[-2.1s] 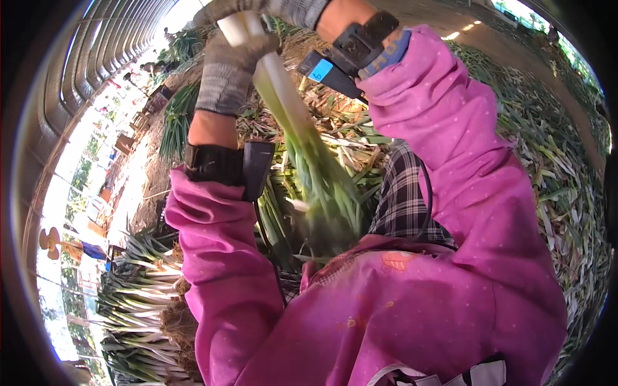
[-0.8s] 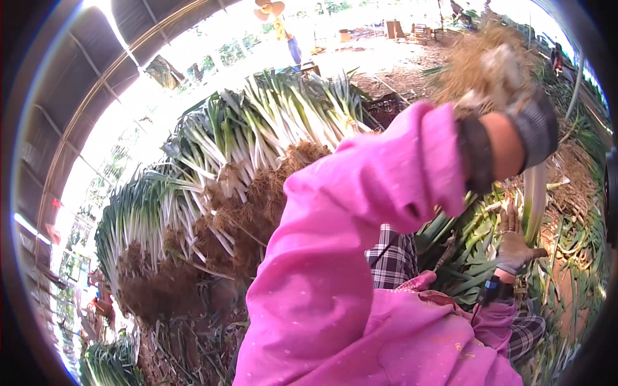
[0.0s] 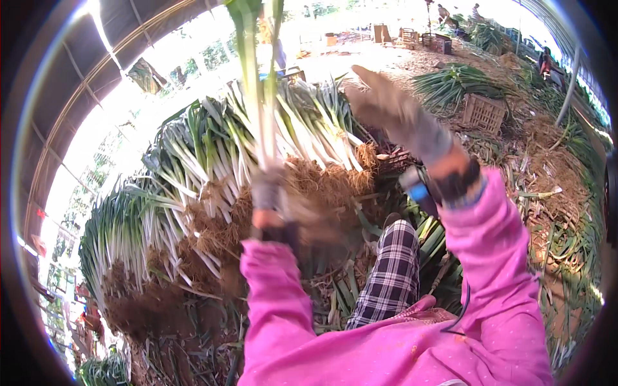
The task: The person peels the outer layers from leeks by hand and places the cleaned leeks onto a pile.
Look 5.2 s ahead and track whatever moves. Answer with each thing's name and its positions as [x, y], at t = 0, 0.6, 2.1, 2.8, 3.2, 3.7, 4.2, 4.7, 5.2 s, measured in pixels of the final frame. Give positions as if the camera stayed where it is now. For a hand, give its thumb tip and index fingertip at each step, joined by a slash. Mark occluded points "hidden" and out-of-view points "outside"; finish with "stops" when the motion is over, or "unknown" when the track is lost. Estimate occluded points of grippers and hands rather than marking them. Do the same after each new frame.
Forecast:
air nozzle wand with hose: [442, 268] [442, 268] [454, 185] [438, 166] [455, 180] [447, 167] [461, 183] [458, 248] [463, 265]
bunch of leeks with dry outer skins: [455, 225] [455, 225] [455, 225] [455, 213] [461, 234] [460, 215] [469, 231] [468, 236] [486, 242]
left hand: [286, 168]/[286, 168] [419, 188]/[416, 178] [455, 211]/[451, 201] [445, 182]/[441, 178] [456, 198]/[453, 190] [455, 184]/[450, 184] [465, 203]/[460, 192] [449, 268]/[458, 254] [448, 283]/[457, 271]
right hand: [364, 111]/[364, 70] [512, 266]/[509, 260] [455, 238]/[450, 236] [443, 252]/[438, 253] [464, 284]/[465, 285] [410, 231]/[408, 227] [454, 258]/[457, 256] [457, 268]/[462, 270] [462, 274]/[466, 274]

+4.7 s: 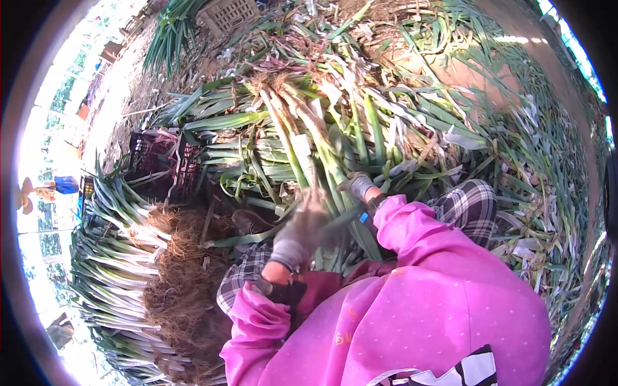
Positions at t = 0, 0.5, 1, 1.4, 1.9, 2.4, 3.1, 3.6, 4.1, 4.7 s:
air nozzle wand with hose: [313, 198] [340, 198] [322, 164] [311, 124] [318, 135] [317, 128] [342, 202] [326, 184] [330, 193] [366, 188]
bunch of leeks with dry outer skins: [314, 159] [344, 160] [359, 155] [351, 154] [359, 151] [357, 148] [368, 157] [353, 146] [338, 151] [382, 156]
left hand: [323, 233]/[318, 208] [342, 232]/[339, 211] [338, 177]/[322, 167] [330, 136]/[315, 127] [332, 144]/[326, 132] [325, 138]/[322, 126] [353, 222]/[349, 204] [326, 211]/[319, 192] [328, 228]/[318, 206] [368, 225]/[357, 199]
right hand: [343, 184]/[352, 173] [351, 195]/[357, 182] [353, 197]/[357, 184] [351, 199]/[356, 188] [361, 192]/[361, 184] [359, 192]/[360, 185] [381, 174]/[382, 160] [346, 183]/[351, 175] [337, 189]/[340, 179] [373, 191]/[370, 188]

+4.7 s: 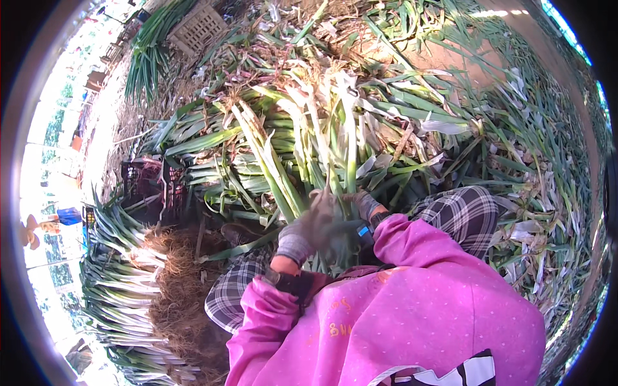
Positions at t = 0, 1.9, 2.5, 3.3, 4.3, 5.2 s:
air nozzle wand with hose: [325, 198] [309, 136] [311, 126] [285, 211] [269, 188] [277, 174]
bunch of leeks with dry outer skins: [333, 164] [336, 165] [340, 159] [311, 167] [300, 167] [311, 168]
left hand: [331, 234]/[319, 209] [315, 140]/[309, 135] [317, 135]/[310, 127] [299, 237]/[285, 224] [280, 210]/[275, 195] [286, 197]/[274, 181]
right hand: [343, 195]/[341, 192] [349, 204]/[347, 201] [347, 205]/[345, 200] [311, 201]/[308, 200] [300, 194]/[307, 186] [314, 200]/[315, 197]

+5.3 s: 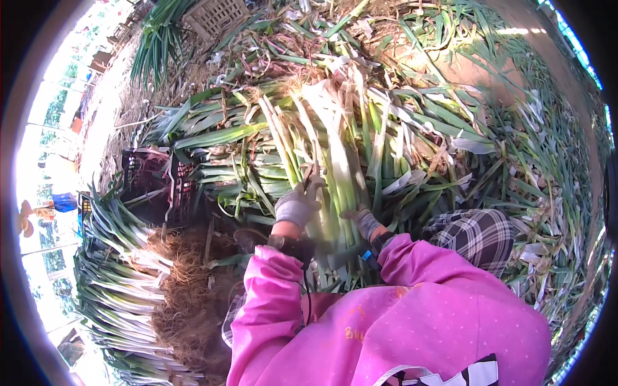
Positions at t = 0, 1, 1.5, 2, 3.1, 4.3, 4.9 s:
air nozzle wand with hose: [308, 179] [333, 232] [322, 171] [310, 124] [297, 232] [295, 228] [293, 225]
bunch of leeks with dry outer skins: [340, 176] [344, 175] [348, 176] [350, 174] [331, 189] [325, 181] [321, 183]
left hand: [319, 202]/[305, 183] [331, 265]/[321, 237] [330, 194]/[330, 176] [322, 135]/[326, 122] [305, 264]/[295, 242] [305, 251]/[301, 241] [300, 256]/[286, 235]
right hand: [342, 211]/[343, 208] [349, 212]/[348, 208] [352, 216]/[350, 209] [358, 217]/[357, 211] [335, 222]/[331, 220] [320, 213]/[320, 212] [323, 214]/[321, 215]

